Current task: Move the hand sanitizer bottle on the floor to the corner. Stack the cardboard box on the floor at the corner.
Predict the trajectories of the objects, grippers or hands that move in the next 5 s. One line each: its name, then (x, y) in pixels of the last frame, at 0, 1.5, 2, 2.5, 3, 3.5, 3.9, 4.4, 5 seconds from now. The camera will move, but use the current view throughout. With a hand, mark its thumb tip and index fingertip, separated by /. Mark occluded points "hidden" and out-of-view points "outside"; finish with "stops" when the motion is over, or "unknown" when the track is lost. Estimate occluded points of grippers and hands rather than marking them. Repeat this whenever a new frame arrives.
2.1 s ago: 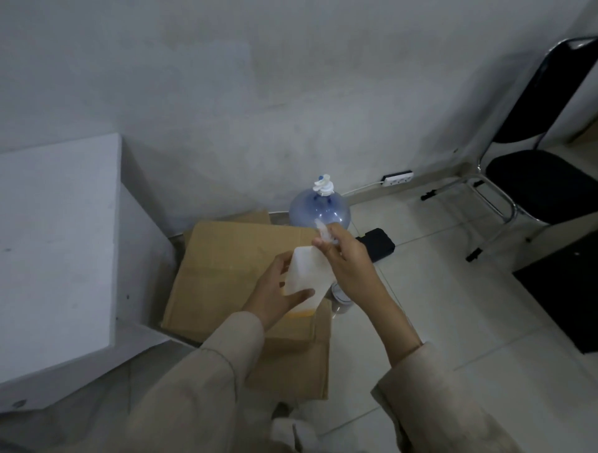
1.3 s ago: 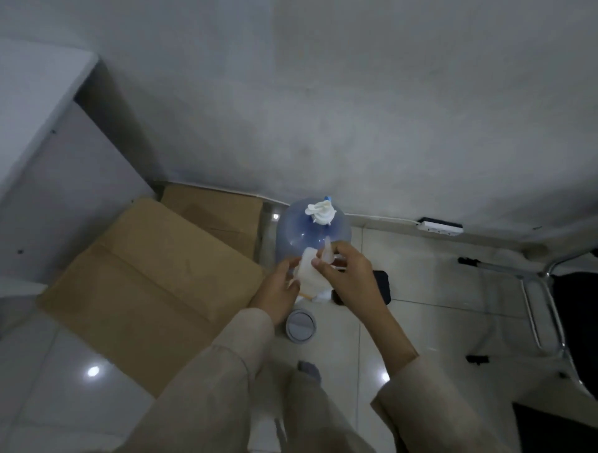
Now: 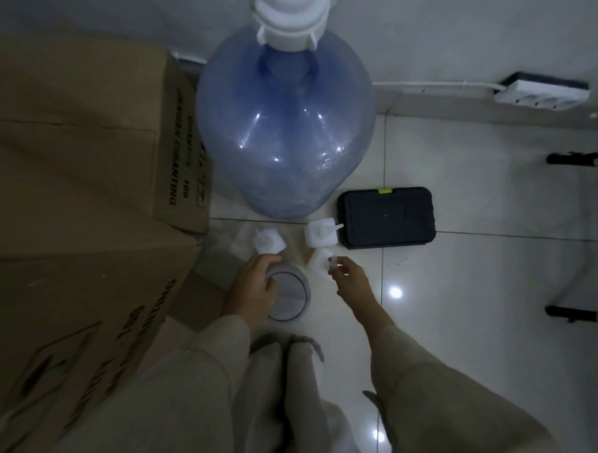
brown cardboard box with printed side: (79, 322) outside outside outside outside outside stops
brown cardboard box with clear tape: (168, 341) (168, 341) (168, 341) (168, 341) (168, 341) (131, 335) (131, 336) outside hidden
left hand: (272, 279)/(280, 258) outside outside outside outside outside outside unknown

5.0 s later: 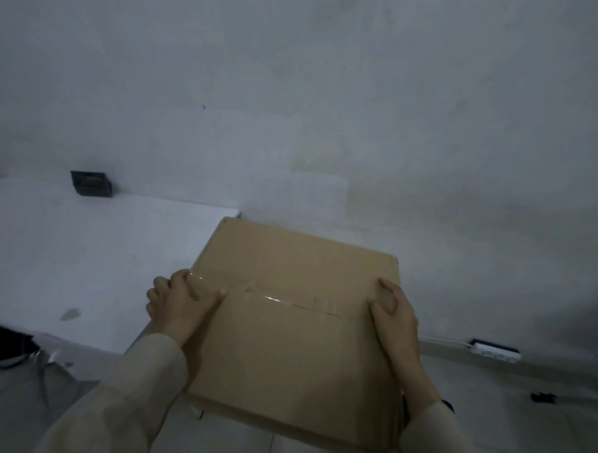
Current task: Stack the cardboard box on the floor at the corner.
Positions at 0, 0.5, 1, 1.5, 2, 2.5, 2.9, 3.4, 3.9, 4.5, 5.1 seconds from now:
brown cardboard box with clear tape: (290, 327) (277, 249) (271, 232) (264, 241) (262, 239) (261, 240) (266, 249) (268, 236) (270, 249) stops
left hand: (226, 284)/(187, 265) (236, 236)/(218, 223) (237, 214)/(223, 206) (232, 215)/(220, 209) (213, 232)/(204, 224) (211, 274)/(210, 265) (219, 298)/(211, 290) (221, 299)/(203, 295) (228, 308)/(208, 300) (271, 370)/(241, 352) (261, 356)/(236, 341)
right hand: (372, 297)/(378, 277) (326, 239)/(325, 230) (312, 219)/(313, 213) (294, 228)/(302, 217) (310, 270)/(300, 242) (313, 267)/(307, 248) (298, 304)/(311, 297) (307, 330)/(315, 314) (310, 330)/(318, 318) (296, 377)/(308, 360) (295, 363)/(306, 353)

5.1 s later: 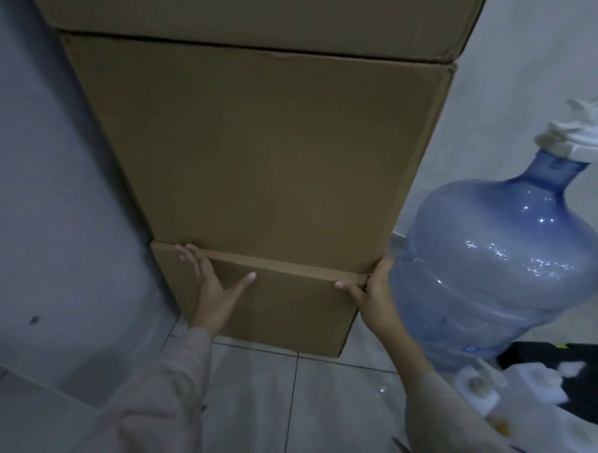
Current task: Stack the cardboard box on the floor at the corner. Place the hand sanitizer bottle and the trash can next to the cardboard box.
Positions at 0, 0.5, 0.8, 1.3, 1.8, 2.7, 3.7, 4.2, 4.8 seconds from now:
white pump bottle with orange residue: (551, 432) (551, 432) (551, 432) (551, 432) (551, 432) (551, 432) (413, 383) (268, 349) (217, 336)
white pump bottle with gray collar: (475, 392) (475, 392) (475, 392) (475, 392) (475, 392) (475, 392) (334, 366) (221, 344) (183, 331)
large blue water jug: (491, 271) (491, 271) (491, 271) (491, 271) (475, 253) (432, 262) stops
left hand: (253, 272)/(190, 242) (255, 271)/(196, 239) (296, 277)/(255, 251) (461, 274)/(446, 239) (491, 249)/(459, 202) (519, 400)/(483, 324) (337, 383)/(315, 339) (220, 353)/(199, 324) (168, 333)/(172, 314)
right hand: (336, 280)/(361, 257) (345, 274)/(368, 259) (369, 272)/(375, 255) (583, 263)/outside (529, 252)/(565, 258) (589, 360)/(597, 345) (411, 356)/(401, 349) (275, 337)/(263, 329) (216, 316)/(207, 302)

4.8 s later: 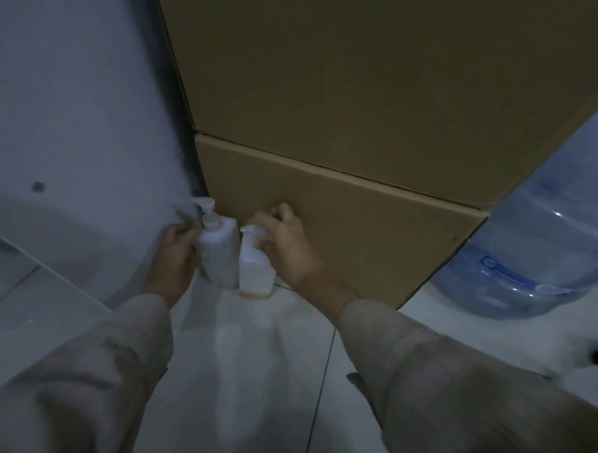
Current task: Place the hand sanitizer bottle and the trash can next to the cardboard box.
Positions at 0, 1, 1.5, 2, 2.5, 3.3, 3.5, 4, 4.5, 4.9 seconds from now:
white pump bottle with orange residue: (256, 264) (253, 263) (252, 263) (252, 263) (248, 258) (225, 248) stops
white pump bottle: outside outside (566, 383) (296, 300) (281, 275) (263, 263) stops
small gray trash can: outside outside outside outside outside outside outside outside (311, 360) (207, 307)
left hand: (202, 251)/(209, 231) (516, 323)/(522, 312) (462, 347)/(479, 330) (272, 304)/(255, 289) (229, 253)/(224, 248) (361, 315)/(354, 300) (497, 394)/(502, 380) outside/(551, 423) (282, 342)/(270, 326) (179, 296)/(177, 280)
right hand: (260, 238)/(250, 220) outside (595, 326)/(597, 322) (297, 263)/(307, 261) (271, 291)/(294, 274) (430, 325)/(411, 305) outside outside (346, 356)/(346, 338) (229, 305)/(242, 292)

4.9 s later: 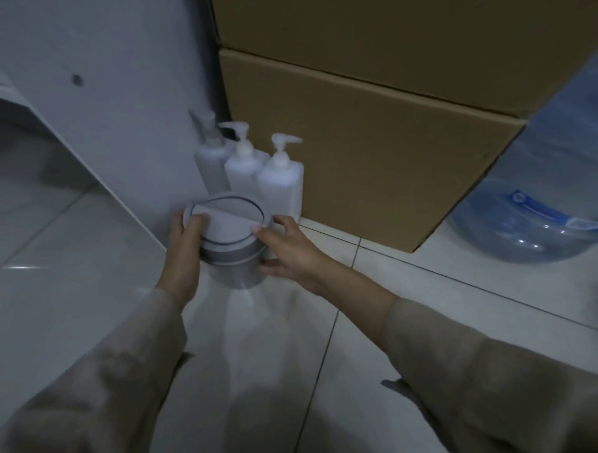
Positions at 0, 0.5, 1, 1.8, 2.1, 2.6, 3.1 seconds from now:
small gray trash can: (230, 238) (206, 227) stops
black plastic tool case: outside outside outside outside outside (442, 328) (352, 275)
left hand: (205, 214)/(202, 205) (310, 204)/(319, 177) outside outside outside (399, 280)/(395, 277) (335, 263)/(305, 229)
right hand: (253, 221)/(264, 217) (371, 234)/(362, 233) outside outside outside (504, 354)/(508, 351) (402, 289)/(406, 288)

